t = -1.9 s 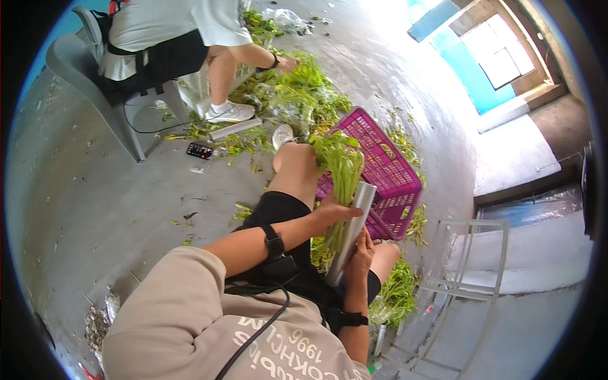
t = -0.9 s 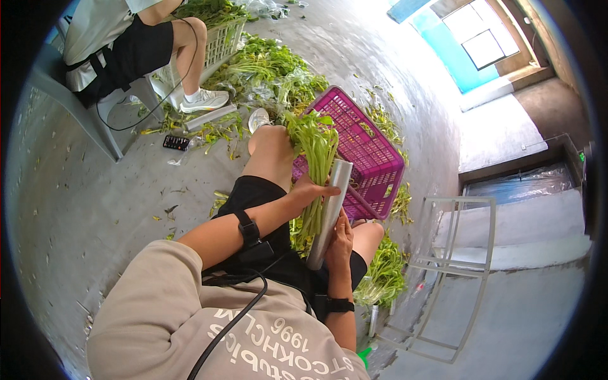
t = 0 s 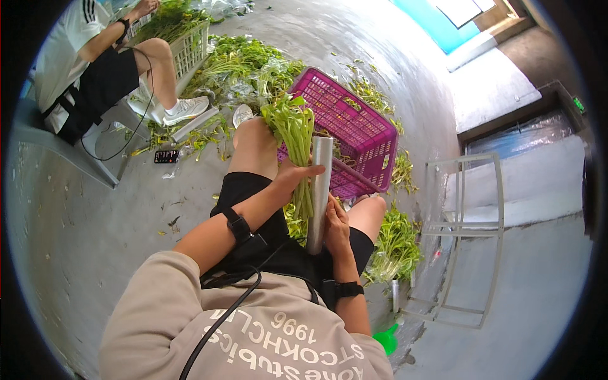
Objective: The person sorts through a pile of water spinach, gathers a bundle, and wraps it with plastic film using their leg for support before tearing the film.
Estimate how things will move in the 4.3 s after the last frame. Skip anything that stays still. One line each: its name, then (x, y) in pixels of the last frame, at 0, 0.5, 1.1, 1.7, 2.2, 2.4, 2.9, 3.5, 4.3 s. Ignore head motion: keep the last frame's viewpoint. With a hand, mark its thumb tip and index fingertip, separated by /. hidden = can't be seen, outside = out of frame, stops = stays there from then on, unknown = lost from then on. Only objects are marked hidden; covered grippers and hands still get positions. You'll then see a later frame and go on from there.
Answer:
bunch of water spinach: (298, 147) (289, 149) (278, 143) (266, 135) (267, 137) (264, 135) (268, 139) stops
roll of plastic film: (320, 195) (311, 192) (303, 182) (293, 163) (291, 162) (292, 169) (293, 168) (299, 172) (301, 174)
left hand: (322, 170)/(315, 164) (313, 166)/(310, 159) (296, 155)/(298, 150) (283, 140)/(288, 137) (285, 142)/(289, 137) (282, 141)/(287, 136) (285, 145)/(288, 140) (289, 144)/(289, 140) (291, 145)/(289, 140)
right hand: (328, 202)/(322, 190) (315, 206)/(315, 189) (305, 204)/(307, 184) (297, 200)/(304, 181) (301, 191)/(302, 177) (306, 191)/(304, 181) (304, 194)/(304, 180) (312, 200)/(313, 186) (313, 202)/(313, 187)

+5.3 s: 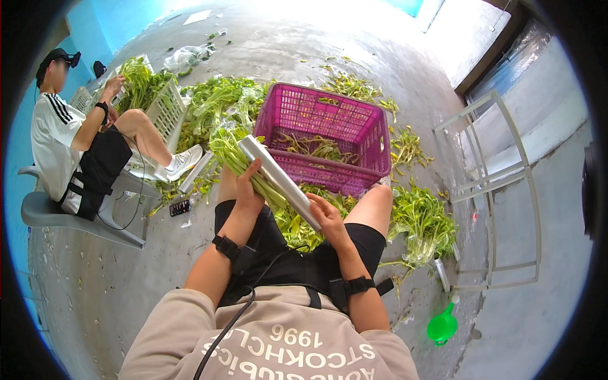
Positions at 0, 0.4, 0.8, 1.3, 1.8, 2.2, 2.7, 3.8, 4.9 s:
bunch of water spinach: (240, 164) (241, 168) (242, 167) (240, 165) (239, 168) (238, 170) (236, 168) (237, 169) (243, 181)
roll of plastic film: (280, 181) (279, 183) (280, 180) (280, 182) (279, 181) (279, 180) (277, 179) (284, 176) (303, 177)
right hand: (307, 208)/(306, 196) (304, 212)/(305, 198) (304, 212)/(304, 200) (310, 209)/(306, 197) (312, 207)/(308, 196) (305, 215)/(311, 198) (316, 206)/(314, 192) (321, 203)/(324, 191) (340, 204)/(371, 183)

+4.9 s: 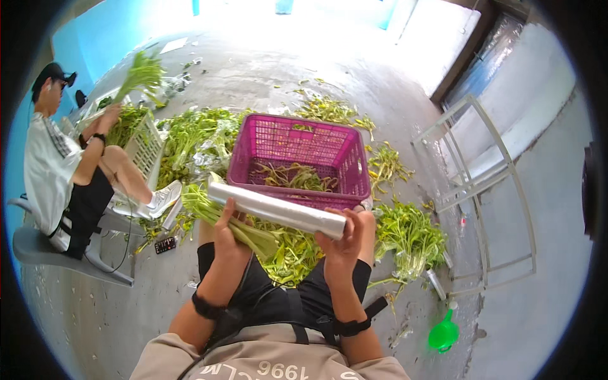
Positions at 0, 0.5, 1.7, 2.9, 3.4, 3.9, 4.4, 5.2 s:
bunch of water spinach: (219, 218) (156, 213) (172, 231) (176, 234) (180, 233) (178, 238) (174, 237) (171, 242)
roll of plastic film: (277, 210) (405, 288) (357, 309) (368, 307) (368, 308) (383, 321) (388, 318) (376, 329)
left hand: (230, 201)/(232, 199) (189, 226)/(182, 224) (191, 233)/(188, 228) (193, 237)/(191, 237) (196, 239)/(193, 238) (188, 241)/(188, 242) (183, 238)/(185, 240) (176, 242)/(180, 239)
right hand: (318, 235)/(347, 209) (473, 245)/(444, 198) (408, 280)/(382, 229) (402, 284)/(384, 249) (387, 280)/(387, 271) (405, 301)/(404, 266) (446, 268)/(403, 269) (418, 297)/(408, 268)

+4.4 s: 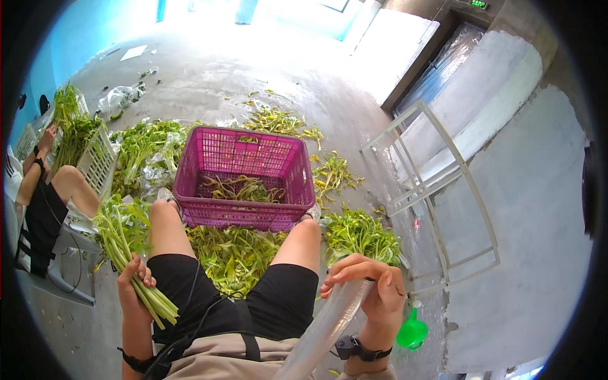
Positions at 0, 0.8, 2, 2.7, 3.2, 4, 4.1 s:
bunch of water spinach: (124, 255) (122, 259) (125, 264) (125, 260) (119, 231) (116, 254) (116, 253)
roll of plastic film: (328, 328) (318, 340) (325, 354) (327, 351) (308, 348) (310, 355) (313, 355)
left hand: (132, 256)/(135, 257) (127, 259)/(130, 257) (134, 262)/(137, 256) (135, 263)/(136, 257) (163, 271)/(157, 268) (164, 282)/(154, 279) (164, 282)/(154, 278)
right hand: (383, 276)/(338, 279) (358, 307)/(344, 278) (379, 316)/(374, 266) (389, 314)/(372, 279) (354, 283)/(352, 253) (380, 286)/(342, 268) (385, 289)/(347, 270)

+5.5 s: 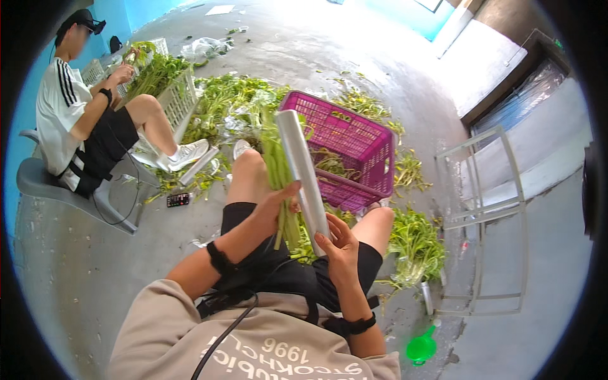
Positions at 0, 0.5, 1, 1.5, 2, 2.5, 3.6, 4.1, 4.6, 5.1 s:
bunch of water spinach: (279, 171) (291, 182) (294, 187) (295, 189) (297, 192) (298, 191) (268, 154) (317, 167) (308, 154) (302, 164)
roll of plastic film: (305, 180) (308, 204) (311, 209) (313, 209) (313, 210) (314, 209) (333, 185) (332, 246) (340, 241) (343, 249)
left hand: (297, 186)/(300, 186) (306, 203)/(309, 202) (311, 208)/(309, 206) (311, 209)/(309, 206) (313, 209)/(312, 208) (314, 209)/(313, 206) (280, 174)/(280, 170) (331, 200)/(326, 198) (333, 182)/(325, 178) (328, 183)/(325, 181)
right hand: (319, 235)/(325, 216) (316, 220)/(317, 220) (321, 225)/(318, 222) (324, 222)/(324, 221) (325, 219)/(326, 219) (330, 219)/(330, 221) (379, 222)/(384, 210) (378, 204)/(358, 195) (340, 211)/(345, 185) (346, 213)/(348, 195)

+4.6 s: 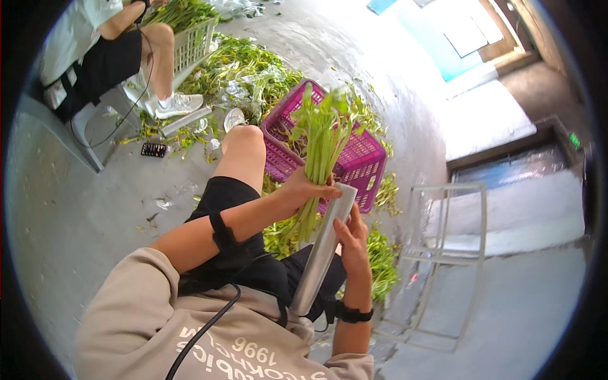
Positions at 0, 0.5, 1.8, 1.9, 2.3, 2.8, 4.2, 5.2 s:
bunch of water spinach: (322, 154) (310, 160) (302, 173) (305, 170) (297, 162) (284, 145) (280, 151) (283, 151)
roll of plastic film: (325, 249) (324, 257) (325, 261) (322, 262) (314, 250) (309, 234) (309, 238) (316, 239)
left hand: (338, 191)/(330, 184) (331, 190)/(327, 186) (322, 196)/(319, 189) (327, 196)/(323, 189) (317, 179)/(316, 173) (303, 171)/(304, 164) (305, 173)/(303, 167) (303, 177)/(303, 173)
right hand: (335, 220)/(343, 195) (338, 223)/(341, 205) (343, 226)/(339, 218) (339, 225)/(335, 215) (328, 211)/(324, 202) (310, 194)/(319, 177) (309, 201)/(327, 184) (333, 198)/(326, 192)

